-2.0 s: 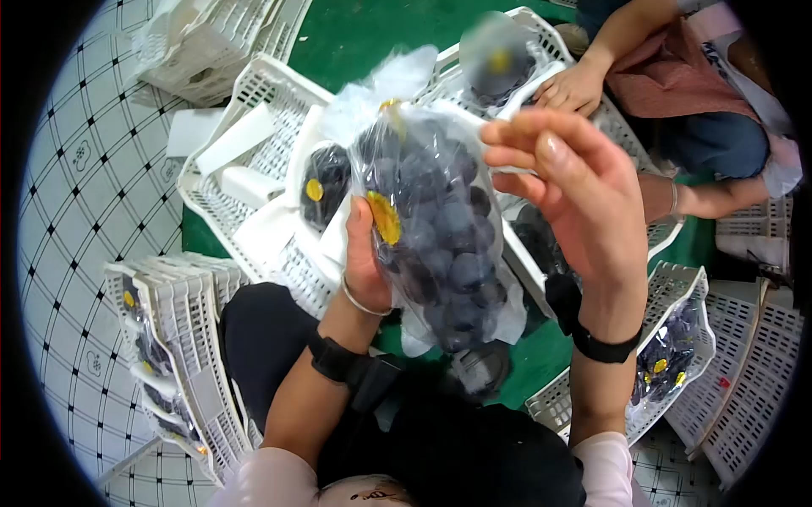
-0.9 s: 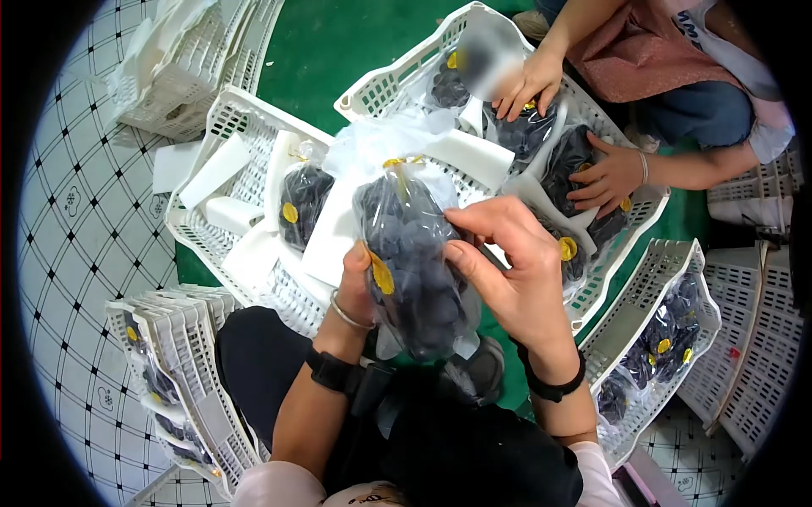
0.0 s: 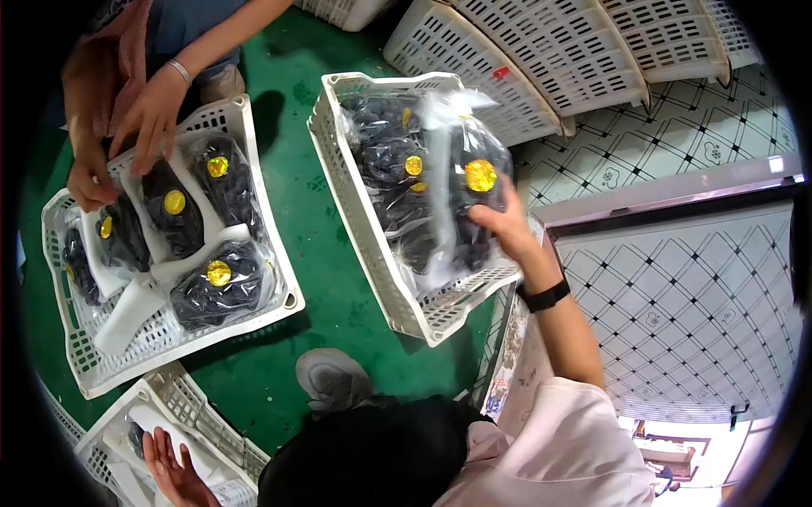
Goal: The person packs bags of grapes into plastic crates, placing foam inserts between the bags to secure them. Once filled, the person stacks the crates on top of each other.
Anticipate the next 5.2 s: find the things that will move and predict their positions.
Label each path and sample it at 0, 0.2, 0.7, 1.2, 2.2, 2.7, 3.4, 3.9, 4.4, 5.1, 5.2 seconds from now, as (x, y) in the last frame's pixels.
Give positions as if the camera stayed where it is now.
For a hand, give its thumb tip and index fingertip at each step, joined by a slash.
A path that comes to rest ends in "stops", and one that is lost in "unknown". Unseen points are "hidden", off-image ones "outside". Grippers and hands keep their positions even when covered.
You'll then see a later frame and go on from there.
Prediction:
bag of dark grapes: (469, 190) (497, 198) (478, 212) hidden hidden hidden hidden hidden hidden (480, 209) hidden
bag of dark grapes: (136, 437) (136, 437) (136, 437) (136, 437) (141, 446) (163, 453) (76, 416) (123, 324) (108, 333) outside outside
white plastic crate: (171, 247) (171, 247) (171, 247) (171, 247) (171, 247) (171, 247) (171, 247) (171, 247) (171, 247) (122, 248) (102, 254)
white foam insert: (129, 314) (129, 314) (129, 314) (129, 314) (100, 317) (99, 320) (97, 319) hidden hidden (47, 332) (47, 332)
left hand: (153, 462)/(146, 431) (145, 460)/(138, 430) (167, 439)/(161, 414) (180, 432)/(172, 415) (154, 444)/(143, 461) (160, 454)/(152, 465) unknown
right hand: (469, 214)/(476, 173) (495, 221)/(519, 188) (487, 233)/(492, 210) (333, 210)/(319, 169) (100, 287)/(93, 282) (106, 295)/(92, 280) (105, 291)/(93, 279) (104, 303)/(89, 291) (134, 330)/(108, 302) (254, 237)/(246, 219) (249, 242)/(240, 220)

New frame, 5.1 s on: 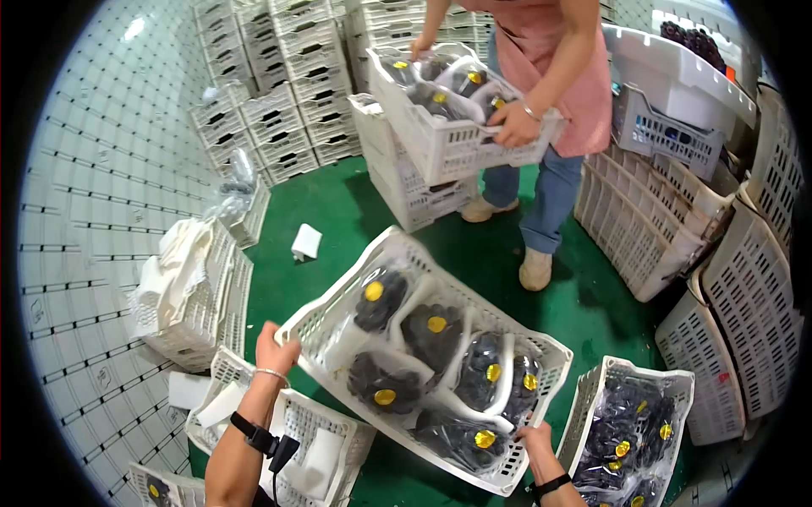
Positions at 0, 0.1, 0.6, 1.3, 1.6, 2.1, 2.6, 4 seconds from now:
white plastic crate: (429, 361) (413, 356) (159, 461) hidden hidden hidden hidden hidden
left hand: (293, 344)/(284, 340) (267, 338)/(258, 330) unknown
right hand: (517, 433)/(520, 420) (514, 434)/(518, 418) (388, 441)/(383, 394) (130, 487)/(131, 484) (138, 479)/(141, 475) (127, 473)/(130, 467) (128, 471)/(132, 467) (150, 480)/(160, 489)

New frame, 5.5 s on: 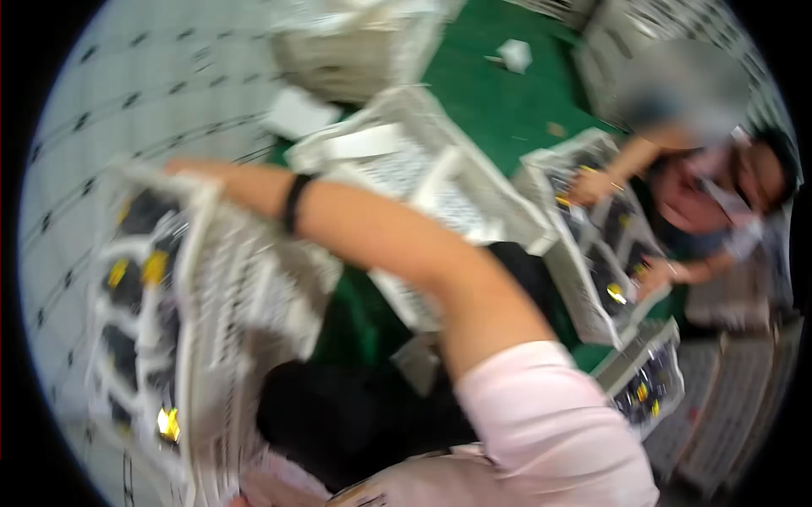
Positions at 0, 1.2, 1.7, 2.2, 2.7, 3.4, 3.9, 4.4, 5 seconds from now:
white plastic crate: (165, 317) (141, 264) stops
bag of dark grapes: hidden (555, 203) (555, 203) (539, 187) (540, 197) (542, 192) (542, 192) (543, 190) (621, 189)
left hand: (199, 450)/(207, 444) (570, 270)/(568, 273) (524, 307)/(525, 309) (508, 307)/(509, 305) (504, 292)/(505, 291) (503, 290)/(503, 288) (512, 290)/(510, 288) (523, 283)/(522, 282) (554, 217)/(540, 194)
right hand: (170, 195)/(167, 198) (597, 275)/(601, 265) (592, 261)/(595, 255) (546, 195)/(551, 186) (550, 197)/(554, 193) (536, 201)/(551, 183) (537, 203)/(545, 192) (539, 203)/(552, 184) (623, 197)/(636, 178)

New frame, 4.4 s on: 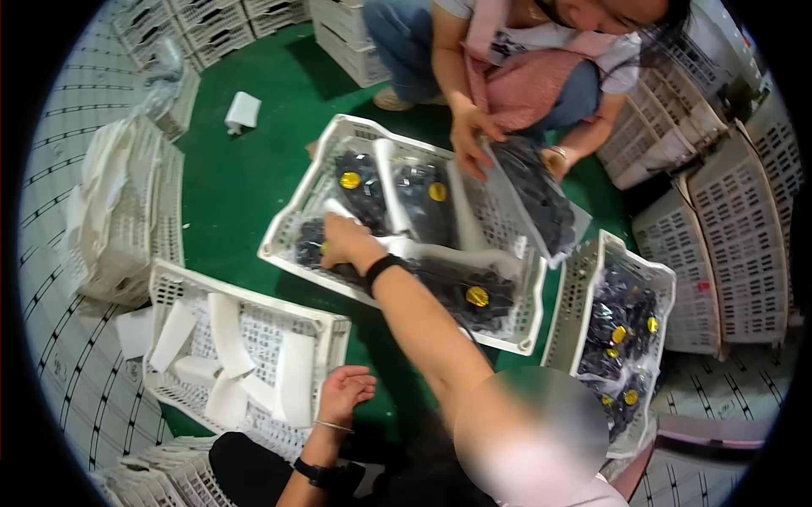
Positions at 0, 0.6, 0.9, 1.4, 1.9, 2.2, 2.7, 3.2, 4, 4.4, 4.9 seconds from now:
bag of dark grapes: (324, 247) (304, 248) (264, 394) (231, 392) (250, 391) (255, 395) (263, 381) (266, 381) (270, 386) (297, 370) (395, 383)
left hand: (362, 378)/(365, 371) (257, 369)/(256, 323) (215, 397)/(240, 367) (213, 388)/(233, 364) (222, 384)/(247, 364) (233, 383)/(256, 364) (285, 397)/(272, 367) (300, 403)/(279, 368) (307, 395)/(270, 363) (314, 398)/(303, 370) (269, 407)/(291, 373)
right hand: (328, 267)/(332, 228) (315, 258)/(334, 189) (309, 396)/(301, 356) (311, 427)/(305, 404) (308, 405)/(307, 392) (295, 405)/(299, 390) (281, 363)/(276, 332) (282, 366)/(276, 340) (284, 389)/(263, 370) (294, 381)/(290, 352) (433, 432)/(416, 344)

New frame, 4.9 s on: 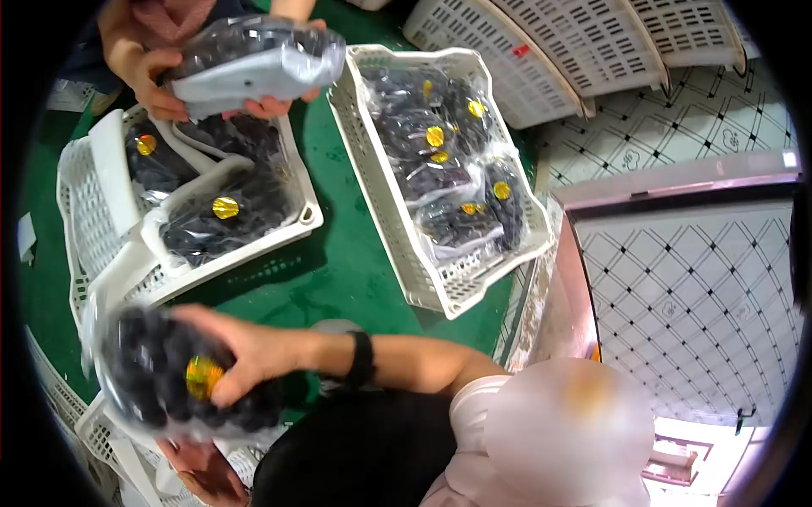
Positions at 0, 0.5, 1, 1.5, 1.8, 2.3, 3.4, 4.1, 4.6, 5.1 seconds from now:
bag of dark grapes: (184, 374) (512, 244) (487, 252) (475, 258) stops
bag of dark grapes: (254, 66) (254, 66) (254, 66) (391, 54) (413, 97) (433, 182) (442, 199) (475, 143) (464, 98) (419, 104)
left hand: (172, 470)/(161, 424) (167, 452)/(160, 417) (171, 446)/(162, 414) (186, 446)/(171, 421) (194, 439)/(179, 414) (210, 433)/(195, 409) (225, 428)/(208, 405) (219, 434)/(200, 413) (223, 431)/(204, 414) (245, 407)/(226, 390)
right hand: (230, 408)/(171, 317) (528, 233)/(514, 229) (494, 249)/(499, 246) (440, 83)/(457, 55) (453, 111)/(461, 91) (464, 185)/(454, 161) (443, 206)/(444, 192) (471, 135)/(483, 106) (439, 80)/(468, 61) (218, 223)/(195, 204)

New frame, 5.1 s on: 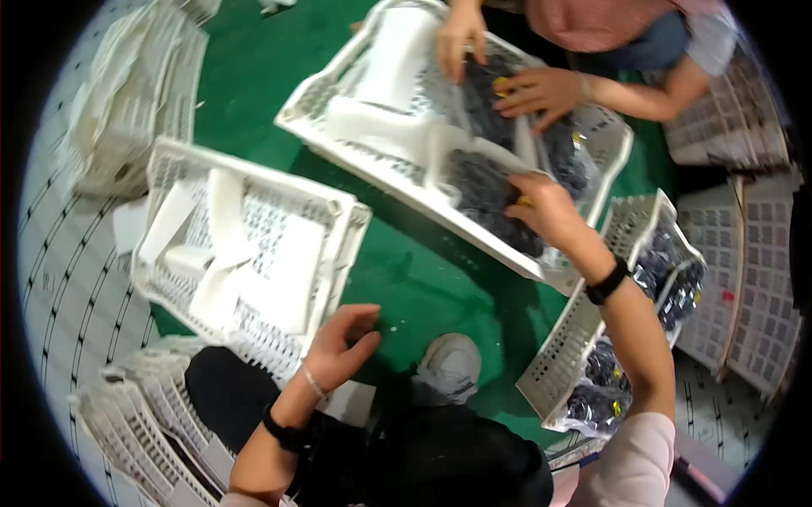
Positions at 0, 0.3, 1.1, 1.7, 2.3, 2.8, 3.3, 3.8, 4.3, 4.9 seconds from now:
white plastic crate with foam inserts: (241, 253) (241, 253) (215, 260) (190, 270) outside outside (187, 60) stops
white plastic crate: (457, 139) (457, 139) (457, 139) (457, 139) (457, 139) (457, 139) (267, 247) (279, 195) stops
white foam insert: (378, 127) (378, 127) (378, 127) (378, 127) (378, 127) (378, 127) (378, 127) (244, 242) (224, 200) (352, 262)
white foam insert: (396, 57) (396, 57) (396, 57) (396, 57) (396, 57) (396, 57) (396, 57) (396, 57) (199, 161) (255, 183)
left hand: (377, 338)/(376, 311) (365, 334)/(368, 306) (194, 387)/(196, 375) (208, 412)/(208, 402) (205, 437)/(204, 425) (193, 378)/(196, 364) (209, 309)/(216, 306) (234, 274)/(236, 264) (202, 231)/(195, 223) (213, 203)/(196, 193)
right hand: (514, 213)/(513, 179) (514, 195)/(513, 177) (294, 314)/(307, 295) (325, 364)/(312, 324) (173, 42)/(176, 49) (186, 4)/(207, 7) (366, 198)/(386, 191) (423, 109)/(427, 89) (354, 266)/(344, 244) (264, 274)/(271, 207)

